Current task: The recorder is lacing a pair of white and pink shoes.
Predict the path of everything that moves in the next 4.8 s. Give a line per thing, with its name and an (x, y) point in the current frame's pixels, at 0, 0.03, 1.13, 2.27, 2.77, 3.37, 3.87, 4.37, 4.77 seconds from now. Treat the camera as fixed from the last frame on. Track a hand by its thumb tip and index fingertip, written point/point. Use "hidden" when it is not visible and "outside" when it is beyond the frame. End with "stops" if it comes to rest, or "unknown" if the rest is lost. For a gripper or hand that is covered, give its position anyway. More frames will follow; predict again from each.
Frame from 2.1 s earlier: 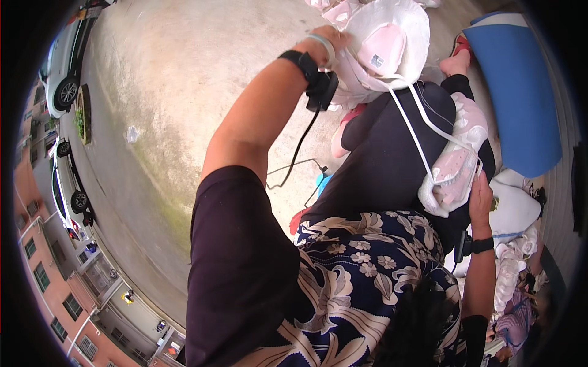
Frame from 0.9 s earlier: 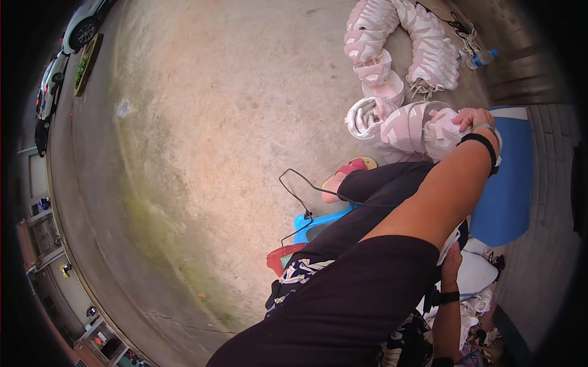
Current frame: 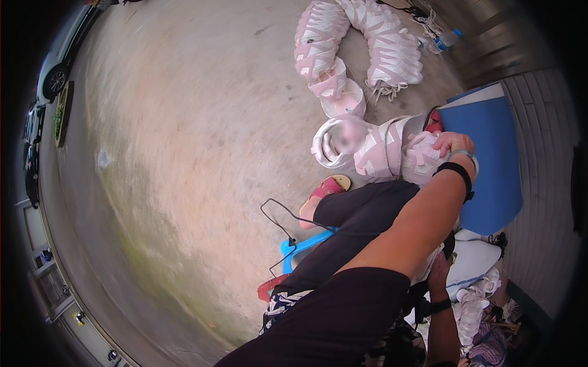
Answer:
white and pink shoe upper: (430, 263) (428, 265) (395, 219) (392, 212) (392, 212) (392, 212) (387, 212) stops
white shoelace: hidden hidden (410, 214) (414, 206) (387, 181) (403, 198) (395, 196) stops
left hand: (450, 160)/(449, 149) (449, 159)/(447, 148) (416, 219)/(419, 212) outside unknown
right hand: (438, 256)/(436, 244) (438, 256)/(435, 244) (440, 248)/(443, 245) (494, 306)/(497, 300) unknown

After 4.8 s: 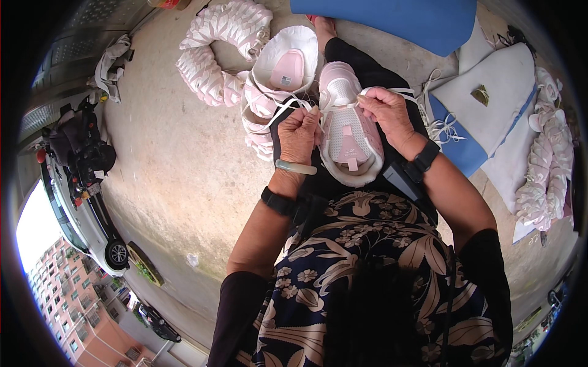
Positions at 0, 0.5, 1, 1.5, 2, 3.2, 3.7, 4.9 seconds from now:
white shoelace: (341, 106) (340, 108) (346, 107) (350, 108) (353, 107) (347, 110) (350, 104) (365, 104)
left hand: (318, 108)/(324, 119) (315, 112)/(316, 114) (316, 107)/(316, 102) (319, 105)/(317, 98) (321, 104)/(313, 99) (332, 125)/(325, 114) (329, 120)/(329, 117) (324, 118)/(322, 109)
right hand: (360, 99)/(359, 100) (355, 106)/(361, 104) (357, 104)/(365, 101) (360, 107)/(369, 104) (364, 108)/(370, 105) (342, 121)/(343, 118) (342, 117)/(341, 115) (474, 190)/(477, 192)

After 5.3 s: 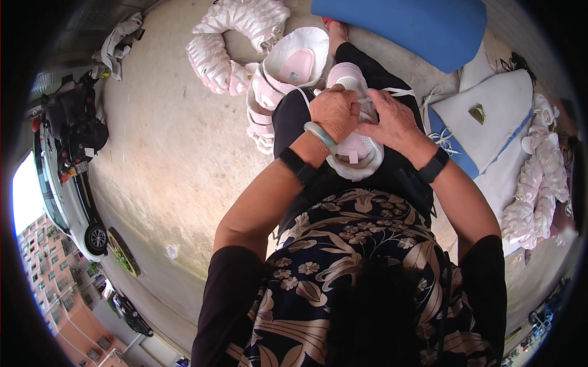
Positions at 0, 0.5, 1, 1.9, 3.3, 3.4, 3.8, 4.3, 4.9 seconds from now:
white shoelace: (364, 102) (365, 109) (363, 112) (361, 116) (329, 115) (333, 113) (342, 109) stops
left hand: (355, 104)/(354, 102) (356, 113)/(352, 112) (358, 119)/(349, 114) (355, 120)/(348, 119) (190, 211)/(191, 216) (198, 206)/(200, 213) (261, 134)/(261, 134) (326, 99)/(311, 88) (303, 83)/(302, 70)
right hand: (360, 124)/(371, 94) (374, 121)/(371, 109) (375, 120)/(362, 107) (374, 120)/(364, 114) (380, 113)/(377, 111) (379, 107)/(378, 108) (368, 98)/(365, 98) (366, 94)/(362, 101) (397, 130)/(393, 124)

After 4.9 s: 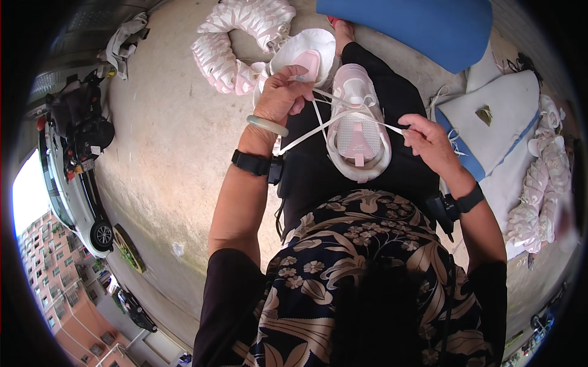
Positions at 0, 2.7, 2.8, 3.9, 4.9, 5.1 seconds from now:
white shoelace: (352, 112) (375, 120) (374, 120) (398, 135) (387, 184) (384, 178)
left hand: (309, 85)/(308, 71) (367, 135)/(376, 133) (367, 135)/(375, 133) (359, 165)/(362, 165) (366, 224)/(355, 226) (364, 222)/(355, 224)
right hand: (404, 132)/(401, 126) (380, 128)/(376, 121) (379, 128)/(375, 121) (518, 46)/(515, 51) (392, 102)/(399, 98) (371, 106)/(373, 100)

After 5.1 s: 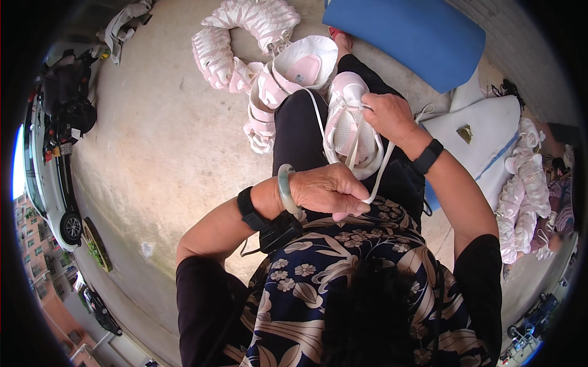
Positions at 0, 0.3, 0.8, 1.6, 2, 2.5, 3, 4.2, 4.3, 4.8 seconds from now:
white shoelace: (380, 174) (382, 167) (394, 157) (393, 161) (396, 167) (363, 165) (369, 155) (368, 148) (368, 151) (371, 116)
left hand: (365, 211)/(354, 215) (371, 210)/(365, 212) (381, 204)/(377, 204) (399, 214)/(395, 232) (415, 220)/(412, 235) (414, 234)/(405, 243) (415, 221)/(397, 234) (427, 250)/(417, 246) (420, 250)/(412, 245) (289, 153)/(294, 152)
right hand: (368, 110)/(371, 106) (366, 109)/(369, 109) (374, 89)/(375, 93) (356, 102)/(365, 102) (364, 112)/(367, 111) (379, 132)/(384, 128) (382, 140)/(390, 139) (362, 138)/(358, 117) (357, 140)/(353, 128) (436, 165)/(434, 170)

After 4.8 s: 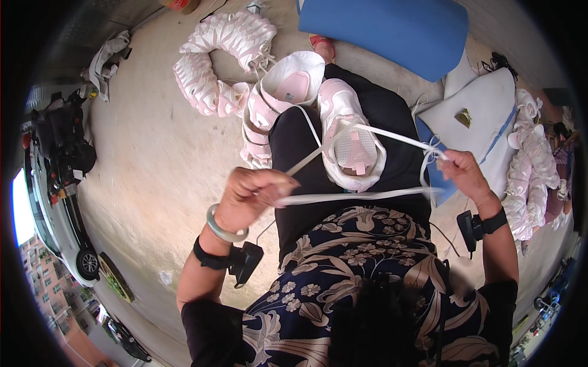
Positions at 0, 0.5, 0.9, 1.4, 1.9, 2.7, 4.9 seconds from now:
white shoelace: (363, 130) (354, 127) (349, 121) (348, 127) (345, 125) stops
left hand: (283, 188)/(289, 185) (288, 152)/(289, 141) (319, 135)/(317, 129) (241, 170)/(244, 169) (146, 207)/(147, 208) (319, 122)/(321, 130) (319, 123)/(323, 117)
right hand: (438, 165)/(437, 171) (417, 143)/(412, 130) (381, 126)/(380, 125) (460, 152)/(458, 148) (531, 169)/(531, 164) (367, 118)/(367, 120) (364, 124)/(374, 117)

